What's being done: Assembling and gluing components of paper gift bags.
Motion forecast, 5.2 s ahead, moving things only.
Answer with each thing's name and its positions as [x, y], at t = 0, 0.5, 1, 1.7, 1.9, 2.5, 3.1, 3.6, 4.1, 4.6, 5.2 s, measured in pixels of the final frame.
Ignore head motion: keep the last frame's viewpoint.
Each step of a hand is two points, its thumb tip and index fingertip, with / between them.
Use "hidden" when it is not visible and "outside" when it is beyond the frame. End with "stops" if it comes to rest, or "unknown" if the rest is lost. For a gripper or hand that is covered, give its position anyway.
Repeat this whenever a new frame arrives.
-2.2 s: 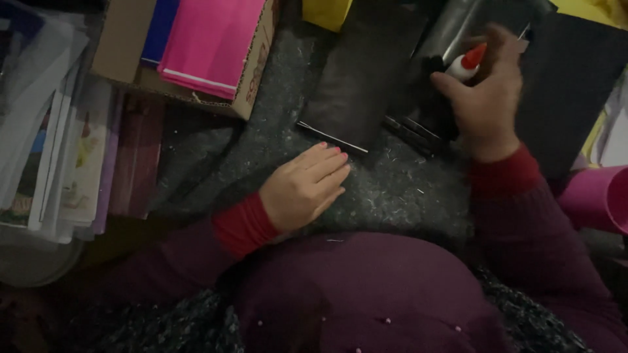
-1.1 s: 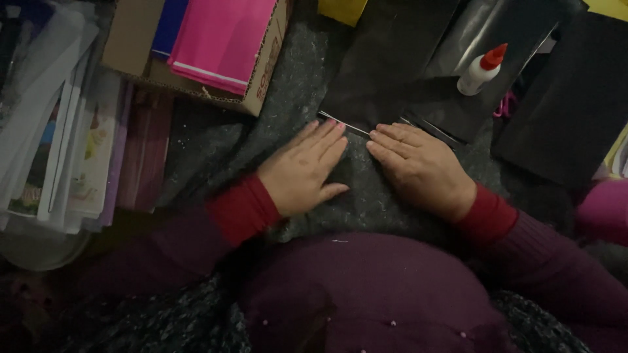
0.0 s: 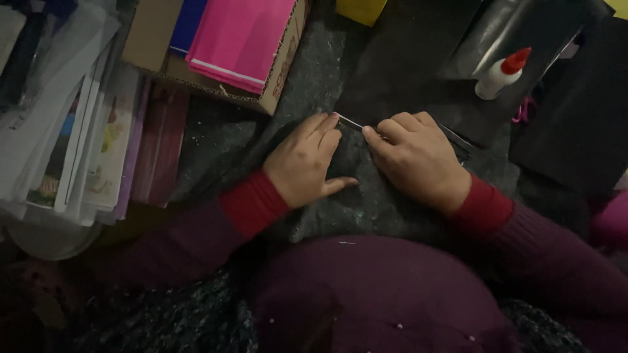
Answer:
left hand: [354, 181]/[339, 127] [350, 169]/[334, 123] [352, 173]/[349, 138] [356, 179]/[352, 143] [355, 179]/[348, 142] [350, 167]/[345, 128] [357, 176]/[351, 129] [354, 170]/[338, 122] [352, 169]/[332, 120] stops
right hand: [370, 145]/[372, 133] [366, 146]/[370, 137] [372, 153]/[364, 136] [362, 156]/[376, 149] [371, 156]/[386, 156] [379, 156]/[393, 155] [368, 164]/[366, 137] [391, 166]/[395, 147] [395, 167]/[399, 152] stops

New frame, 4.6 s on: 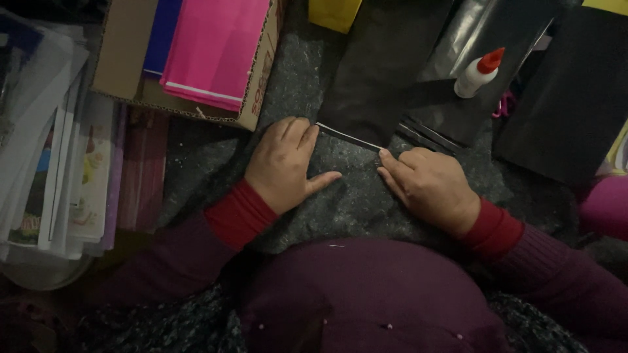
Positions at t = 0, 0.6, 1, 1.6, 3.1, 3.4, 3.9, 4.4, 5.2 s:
white glue bottle with orange cap: [479, 74] [479, 74] [479, 74] [479, 74] [555, 69] [544, 74] [531, 83] [555, 85] [584, 100]
black paper bag with white edge: [378, 71] [379, 70] [394, 75] [414, 71] [372, 61] stops
glossy black paper bag: [479, 54] [479, 54] [479, 54] [479, 54] [479, 54] [465, 57] [465, 43] [475, 62] [491, 56]
left hand: [337, 173]/[315, 126] [339, 169]/[315, 126] [339, 168]/[313, 128] [398, 164]/[406, 133] [411, 136]/[410, 95] [420, 128]/[411, 86] [408, 103]/[418, 96] [417, 137]/[428, 119] [395, 98]/[401, 109]
right hand: [380, 166]/[383, 156] [381, 165]/[385, 153] [384, 158]/[388, 155] [480, 89]/[525, 50] [525, 70]/[546, 58] [508, 86]/[529, 58] [496, 79]/[515, 65] [516, 81]/[551, 65] [536, 86]/[584, 80]

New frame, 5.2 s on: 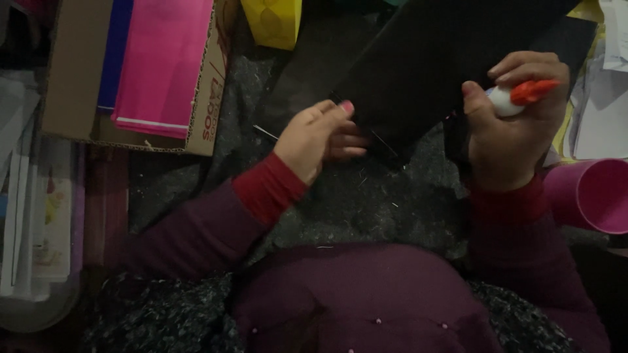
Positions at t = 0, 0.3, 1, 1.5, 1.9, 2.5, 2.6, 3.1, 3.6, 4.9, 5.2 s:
white glue bottle with orange cap: [510, 99] [505, 112] [493, 82] [451, 104] [416, 116] [409, 115] [410, 115] [409, 119] [425, 115] [414, 118] [413, 119]
glossy black paper bag: [432, 61] [439, 62] [401, 54] [414, 50] [403, 56] [408, 59] [411, 58] [410, 58] [404, 55] [402, 57] [399, 58]
left hand: [348, 106]/[357, 116] [334, 94]/[340, 105] [340, 123]/[356, 103] [346, 130]/[363, 103] [351, 137]/[363, 106] [355, 139]/[338, 57] [359, 139]/[350, 64] [352, 133]/[367, 85] [360, 136]/[370, 103] [362, 140]/[373, 102] [354, 139]/[372, 102]
right hand: [473, 87]/[509, 80] [465, 91]/[507, 91] [456, 75]/[481, 60] [438, 123]/[456, 81] [396, 136]/[405, 92] [394, 137]/[403, 106] [394, 139]/[402, 106] [403, 141]/[402, 104] [419, 141]/[428, 100] [406, 140]/[414, 107] [404, 138]/[410, 110]

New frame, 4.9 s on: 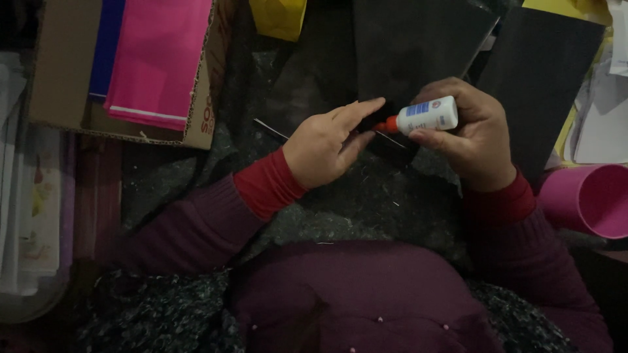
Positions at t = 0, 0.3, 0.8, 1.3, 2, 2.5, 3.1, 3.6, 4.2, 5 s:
white glue bottle with orange cap: [421, 117] [419, 117] [417, 119] [412, 122] [414, 121] [427, 111] [442, 97] [451, 91] [513, 75] [478, 93]
left hand: [367, 138]/[380, 99] [359, 136]/[379, 99] [360, 138]/[380, 104] [363, 134]/[381, 106] [363, 133]/[382, 105] [365, 133]/[384, 106] [369, 133]/[384, 109] [370, 133]/[383, 110] [352, 125]/[368, 97] [329, 123]/[343, 90]
right hand: [412, 138]/[422, 106] [410, 137]/[417, 108] [405, 134]/[414, 110] [398, 137]/[412, 112] [397, 134]/[411, 115] [411, 124]/[427, 105] [426, 103]/[445, 98] [450, 99]/[455, 90] [536, 83]/[517, 62] [488, 108]/[486, 59]

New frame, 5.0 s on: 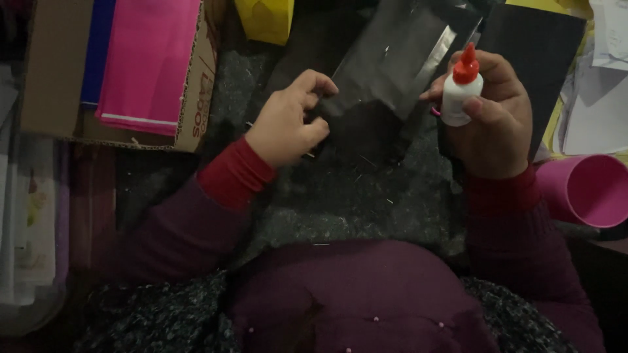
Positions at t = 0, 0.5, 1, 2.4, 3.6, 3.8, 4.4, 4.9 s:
white glue bottle with orange cap: [462, 90] [432, 97] [398, 116] [351, 166] stops
glossy black paper bag: [397, 57] [379, 67] stops
left hand: [318, 124]/[331, 91] [320, 155]/[316, 126] [333, 165]/[321, 131] [324, 150]/[304, 115] [312, 130]/[293, 101] [312, 130]/[292, 103] [314, 134]/[289, 89] [311, 130]/[287, 93]
right hand: [472, 105]/[469, 57] [433, 113]/[437, 76] [394, 132]/[398, 101] [342, 176]/[344, 158] stops

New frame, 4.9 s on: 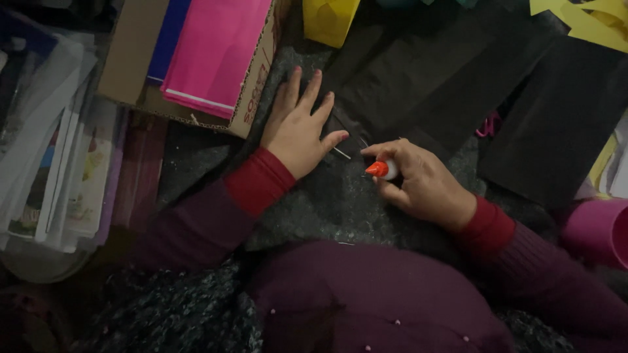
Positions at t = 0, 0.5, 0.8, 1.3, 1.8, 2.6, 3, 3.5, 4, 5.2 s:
white glue bottle with orange cap: [386, 170] [385, 168] [388, 168] [388, 168] [387, 166] [394, 164] [386, 169] [385, 167] [385, 167] [468, 131]
left hand: [348, 132]/[329, 94] [360, 169]/[354, 130] [351, 153]/[344, 114] [356, 162]/[354, 134] [343, 137]/[340, 110] [362, 161]/[366, 140] [356, 152]/[354, 136] [353, 149]/[351, 122] [357, 157]/[342, 133] [337, 126]/[325, 79]
right hand: [372, 180]/[380, 161] [374, 180]/[382, 161] [376, 179]/[383, 162] [377, 180]/[385, 162] [381, 181]/[376, 155] [379, 174]/[389, 154] [376, 180]/[383, 160] [375, 181]/[379, 160] [374, 179]/[379, 159] [441, 139]/[454, 109]

